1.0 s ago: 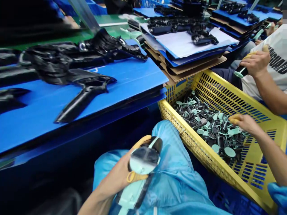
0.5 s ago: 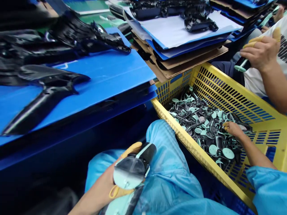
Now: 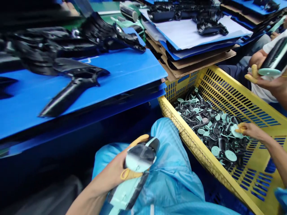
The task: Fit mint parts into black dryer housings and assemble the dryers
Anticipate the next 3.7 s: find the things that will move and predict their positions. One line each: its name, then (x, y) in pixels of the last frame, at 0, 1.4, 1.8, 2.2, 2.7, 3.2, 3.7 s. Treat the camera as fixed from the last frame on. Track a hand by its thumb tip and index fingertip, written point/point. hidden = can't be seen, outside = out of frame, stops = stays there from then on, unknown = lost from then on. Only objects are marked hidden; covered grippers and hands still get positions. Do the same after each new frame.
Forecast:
mint and black dryer body: (134, 173) (125, 159) (124, 161) (124, 158) (95, 205) (114, 183) (117, 169)
small mint and black cap piece: (236, 131) hidden (156, 129) (134, 148) outside (129, 176) (130, 164)
left hand: (146, 166)/(147, 136) (134, 156)/(128, 121) (135, 156)/(121, 124) (136, 158)/(125, 127) outside/(103, 175) (118, 211)/(119, 148) (132, 176)/(124, 143)

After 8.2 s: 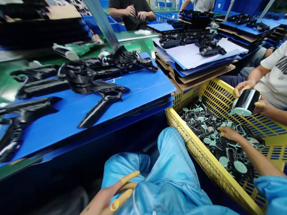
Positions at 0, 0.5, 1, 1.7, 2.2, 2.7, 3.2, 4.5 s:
mint disc with long stem: hidden (223, 126) (190, 135) (66, 170) (86, 167) (115, 175) (118, 163) (126, 167)
black dryer housing half: (105, 97) (105, 97) (105, 97) (118, 162) (122, 167) (135, 192) (139, 175) (142, 186)
left hand: (132, 194)/(142, 173) (143, 177)/(148, 167) unknown
right hand: (221, 135)/(216, 130) (223, 126)/(222, 126) (154, 150)/(153, 142) (126, 167)/(92, 151) (134, 172)/(111, 157) (107, 199)/(125, 174) (127, 179)/(139, 146) (120, 184)/(133, 165)

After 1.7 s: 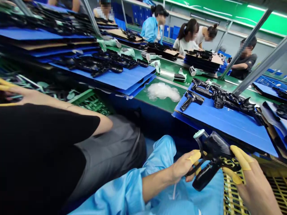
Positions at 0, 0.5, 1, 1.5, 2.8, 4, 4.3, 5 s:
mint disc with long stem: (200, 135) (203, 141) (213, 163) (207, 155) (215, 165) hidden hidden hidden
black dryer housing half: (215, 156) (213, 161) (219, 189) (214, 178) (219, 191) (168, 129) (196, 151) (206, 166)
black dryer housing half: (191, 99) (191, 99) (191, 99) (191, 99) (191, 99) (206, 111) (205, 160) (212, 172)
left hand: (202, 152)/(206, 158) (214, 198)/(208, 175) outside/(203, 199) (206, 206)/(205, 191) outside/(202, 200) (164, 136)/(172, 143) (197, 158)/(203, 165) (215, 169)/(216, 177)
right hand: (231, 170)/(237, 148) (223, 176)/(227, 154) (220, 176)/(211, 167) (216, 173)/(218, 158) (219, 173)/(211, 166) (201, 113)/(203, 102) (212, 157)/(216, 139) (216, 165)/(221, 150)

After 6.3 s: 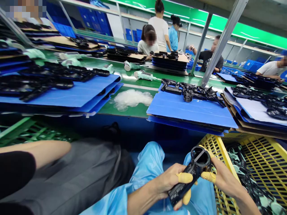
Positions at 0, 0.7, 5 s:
black dryer housing half: (189, 173) (217, 180) hidden
black dryer housing half: (194, 177) (225, 189) hidden
left hand: (193, 179)/(197, 186) (204, 191)/(204, 186) unknown
right hand: (203, 173)/(199, 148) (223, 197)/(228, 173) unknown

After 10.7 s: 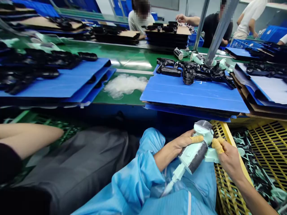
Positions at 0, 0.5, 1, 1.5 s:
mint and black dryer body: (195, 150) (188, 147) (188, 147) (190, 143)
clear plastic disc cover: (204, 127) (201, 133) (200, 138) hidden
small mint and black cap piece: (213, 155) (226, 145) (215, 143) (202, 151)
left hand: (204, 140)/(206, 134) (201, 149)/(199, 124) (199, 152)/(197, 124) (202, 164)/(199, 129)
right hand: (214, 142)/(215, 151) (223, 155)/(222, 139) (217, 154)/(217, 136) (207, 158)/(206, 142)

